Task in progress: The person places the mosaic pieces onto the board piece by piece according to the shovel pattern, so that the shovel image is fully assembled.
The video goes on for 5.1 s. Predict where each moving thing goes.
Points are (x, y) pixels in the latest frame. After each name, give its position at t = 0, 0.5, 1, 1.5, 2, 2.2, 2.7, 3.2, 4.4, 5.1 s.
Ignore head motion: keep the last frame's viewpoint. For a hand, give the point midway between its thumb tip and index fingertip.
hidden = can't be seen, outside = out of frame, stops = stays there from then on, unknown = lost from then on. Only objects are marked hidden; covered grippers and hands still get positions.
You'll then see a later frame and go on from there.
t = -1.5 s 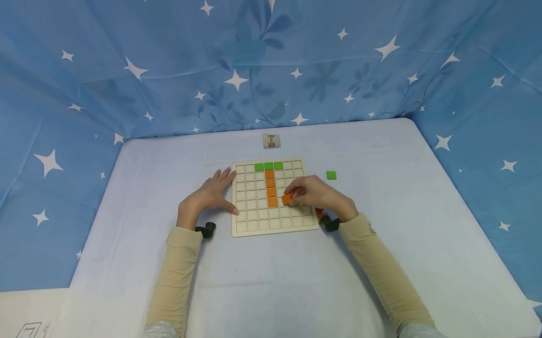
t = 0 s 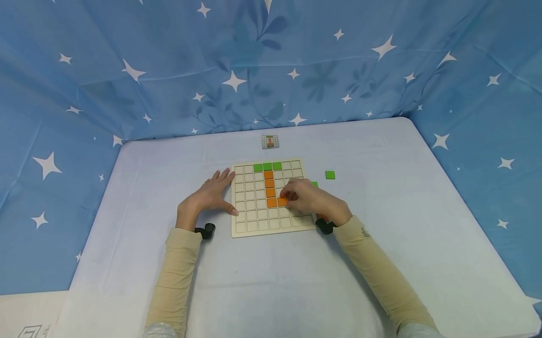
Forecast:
orange square tile: hidden hidden hidden (323, 199) (323, 200) (322, 201) (323, 200) (324, 200) (318, 198) (306, 194)
right hand: (288, 203) (296, 198) (316, 200) (327, 202) (327, 202) (327, 202) (327, 202) (328, 202) (323, 197) (315, 194)

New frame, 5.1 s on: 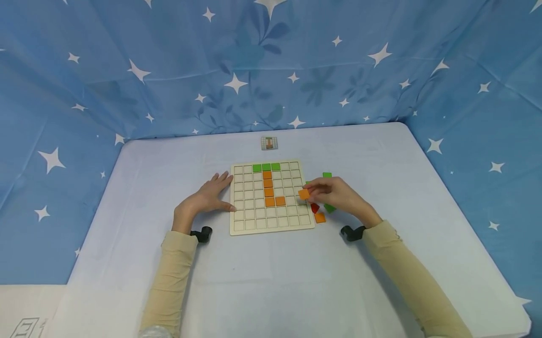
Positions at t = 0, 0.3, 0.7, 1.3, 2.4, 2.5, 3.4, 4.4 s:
orange square tile: (304, 193) (297, 194) (286, 196) (276, 196) (262, 200) stops
right hand: (312, 194) (305, 194) (293, 196) (282, 196) (266, 202) (266, 202) (265, 204) (295, 205)

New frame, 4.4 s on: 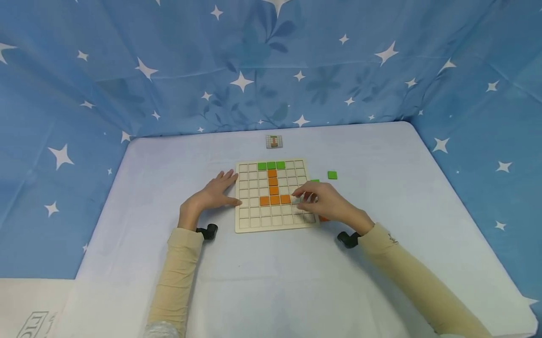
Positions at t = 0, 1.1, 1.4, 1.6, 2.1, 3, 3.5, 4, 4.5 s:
orange square tile: (324, 219) (325, 215) (326, 216) (326, 217) (326, 216) (312, 209) (303, 207) (291, 206) (283, 206)
right hand: (300, 203) (330, 217) (330, 219) (330, 219) (330, 219) (316, 211) (306, 209) (293, 209) (285, 209)

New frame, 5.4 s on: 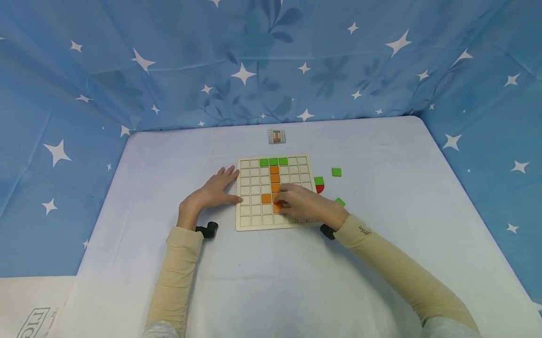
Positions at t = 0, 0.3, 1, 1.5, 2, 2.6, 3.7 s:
right hand: (281, 211) (281, 211) (292, 206) (303, 200) (313, 192) (322, 186) (322, 184)

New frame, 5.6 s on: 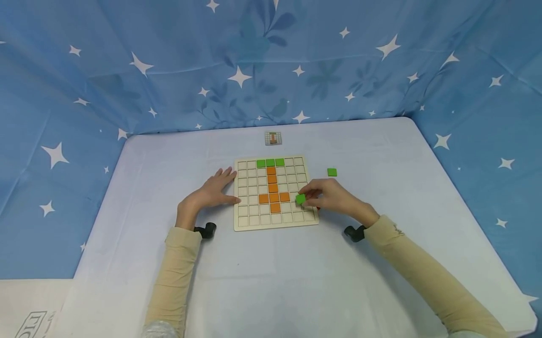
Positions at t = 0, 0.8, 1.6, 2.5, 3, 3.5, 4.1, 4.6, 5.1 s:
green square tile: (301, 199) (287, 205) stops
right hand: (306, 201) (291, 209) (290, 209) (306, 198) (322, 188) (334, 177) (334, 172) stops

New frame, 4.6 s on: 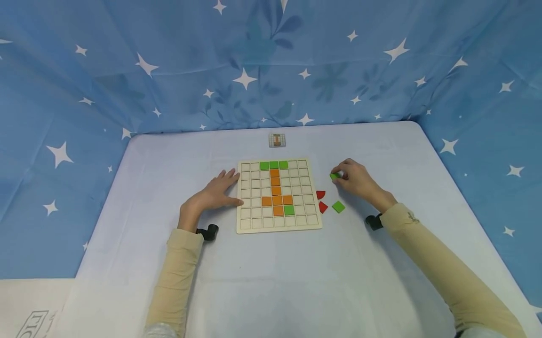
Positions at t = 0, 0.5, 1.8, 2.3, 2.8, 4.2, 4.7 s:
green square tile: (335, 177) (336, 177) (325, 183) (313, 191) (301, 199) (279, 207) (272, 209)
right hand: (338, 177) (340, 176) (332, 183) (321, 192) (308, 200) (285, 209) (277, 210)

